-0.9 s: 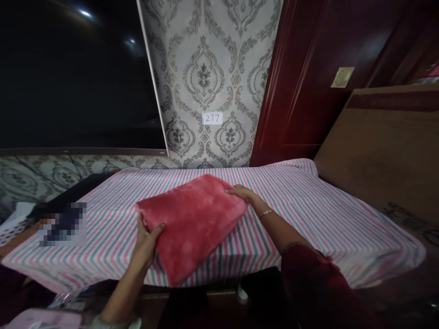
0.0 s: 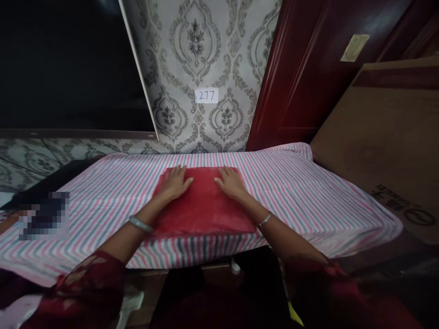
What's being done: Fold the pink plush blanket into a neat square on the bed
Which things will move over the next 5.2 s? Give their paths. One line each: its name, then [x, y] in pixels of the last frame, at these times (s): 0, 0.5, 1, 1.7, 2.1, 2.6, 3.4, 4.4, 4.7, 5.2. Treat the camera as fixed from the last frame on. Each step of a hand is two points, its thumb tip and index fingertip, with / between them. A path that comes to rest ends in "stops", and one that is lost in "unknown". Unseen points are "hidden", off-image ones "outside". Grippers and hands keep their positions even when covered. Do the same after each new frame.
pink plush blanket: [202, 201] [202, 201] [202, 201] [202, 201] [202, 201] [202, 201] [202, 201] [202, 161] [208, 146] [205, 180]
left hand: [189, 178]/[183, 166] [198, 186]/[193, 176] [197, 184]/[192, 174] [186, 174]/[181, 171] [187, 173]/[181, 165] [202, 220]/[201, 202] [220, 235]/[225, 213] [211, 114]/[208, 106] [176, 89]/[174, 88] [161, 154]/[157, 150]
right hand: [217, 178]/[220, 168] [210, 182]/[215, 174] [214, 180]/[216, 173] [217, 172]/[220, 171] [219, 173]/[221, 170] [212, 214]/[210, 199] [247, 217]/[246, 202] [239, 216]/[226, 219] [247, 200]/[219, 203] [242, 182]/[238, 179]

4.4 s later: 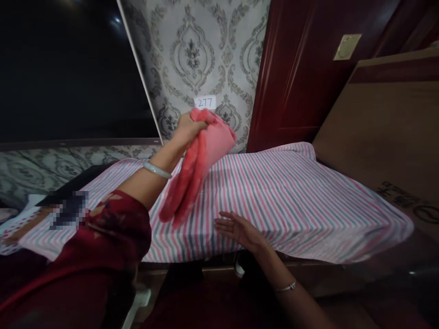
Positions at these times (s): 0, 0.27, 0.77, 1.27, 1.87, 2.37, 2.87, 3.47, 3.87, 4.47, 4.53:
pink plush blanket: [198, 162] [201, 148] [201, 179] [205, 193] stops
left hand: [202, 119]/[199, 113] [171, 101]/[170, 100] [162, 157]/[159, 153] [163, 207]/[162, 202] [166, 189]/[162, 188] [197, 178]/[191, 170] [196, 177]/[190, 170] [192, 171]/[188, 169] [192, 169]/[188, 166] [205, 203]/[204, 189] [204, 203]/[204, 189]
right hand: [231, 211]/[221, 214] [237, 195]/[213, 199] [233, 179]/[231, 177] unknown

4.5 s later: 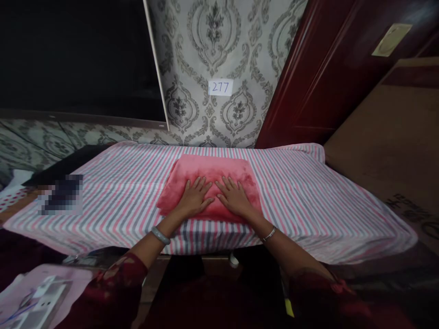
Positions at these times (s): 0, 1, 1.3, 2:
left hand: [212, 197]/[211, 183] [222, 224]/[227, 204] [195, 184]/[191, 173] [184, 182]/[177, 171]
right hand: [218, 194]/[216, 181] [212, 177]/[208, 167] [214, 183]/[214, 171] [252, 180]/[252, 172]

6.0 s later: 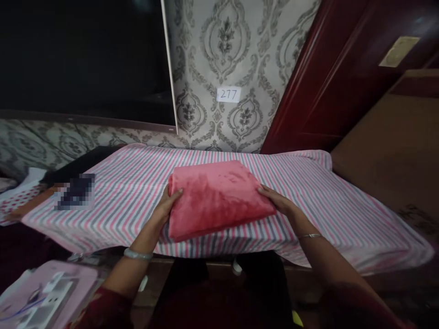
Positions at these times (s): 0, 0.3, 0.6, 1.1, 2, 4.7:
pink plush blanket: [215, 198] [217, 188] [212, 203] [210, 201] [206, 201] [205, 201]
left hand: [184, 191]/[177, 182] [185, 177]/[178, 161] [180, 188]/[174, 179] unknown
right hand: [256, 191]/[252, 187] [255, 186]/[253, 179] [252, 205]/[247, 202] [244, 177]/[245, 181] [250, 190]/[246, 186] [243, 186]/[244, 182]

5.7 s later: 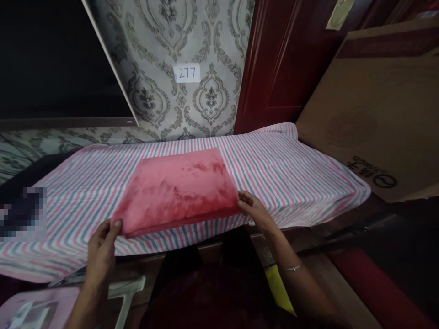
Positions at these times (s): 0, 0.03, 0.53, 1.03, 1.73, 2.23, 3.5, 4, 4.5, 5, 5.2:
pink plush blanket: [180, 190] [180, 190] [178, 189] [179, 189] [179, 189] [177, 178] [180, 191] stops
left hand: [123, 221]/[122, 223] [123, 222]/[122, 222] [122, 222]/[116, 226] [123, 224]/[121, 235] [127, 230]/[123, 216] [129, 142]/[111, 129] [136, 183]/[138, 189] [143, 178]/[141, 184] [140, 180]/[140, 187] [145, 178]/[138, 181] [138, 177]/[139, 181]
right hand: [236, 201]/[234, 196] [235, 203]/[233, 196] [235, 203]/[230, 201] [235, 197]/[236, 201] [234, 206]/[229, 192] [216, 133]/[220, 117] [218, 170]/[216, 170] [210, 180]/[203, 176] [217, 170]/[217, 173] stops

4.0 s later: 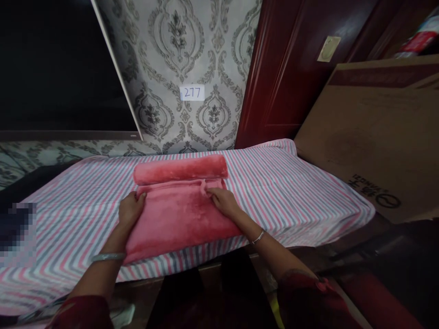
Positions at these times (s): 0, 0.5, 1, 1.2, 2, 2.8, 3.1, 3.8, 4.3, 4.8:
pink plush blanket: [181, 207] [182, 207] [185, 205] [184, 206] [182, 205] [187, 204] [186, 203] [188, 200] [187, 200] [187, 204]
left hand: [143, 194]/[141, 200] [141, 195]/[140, 203] [145, 194]/[138, 196] [139, 193]/[139, 197] [145, 192]/[141, 198] [154, 187]/[153, 186] [150, 190]/[148, 191] [148, 200]/[144, 199] [142, 203]/[141, 200] [141, 220]/[136, 215]
right hand: [214, 196]/[206, 192] [220, 186]/[220, 189] [220, 187]/[220, 188] [220, 184]/[221, 189] [215, 184]/[216, 182] [225, 182]/[228, 175] [224, 182]/[225, 178] unknown

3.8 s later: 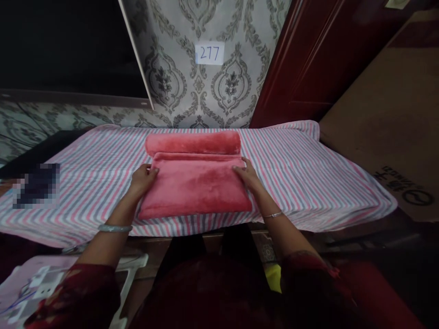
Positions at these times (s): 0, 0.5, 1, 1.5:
left hand: [157, 170]/[154, 169] [152, 172]/[151, 169] [151, 187]/[146, 182] [147, 212]/[141, 213]

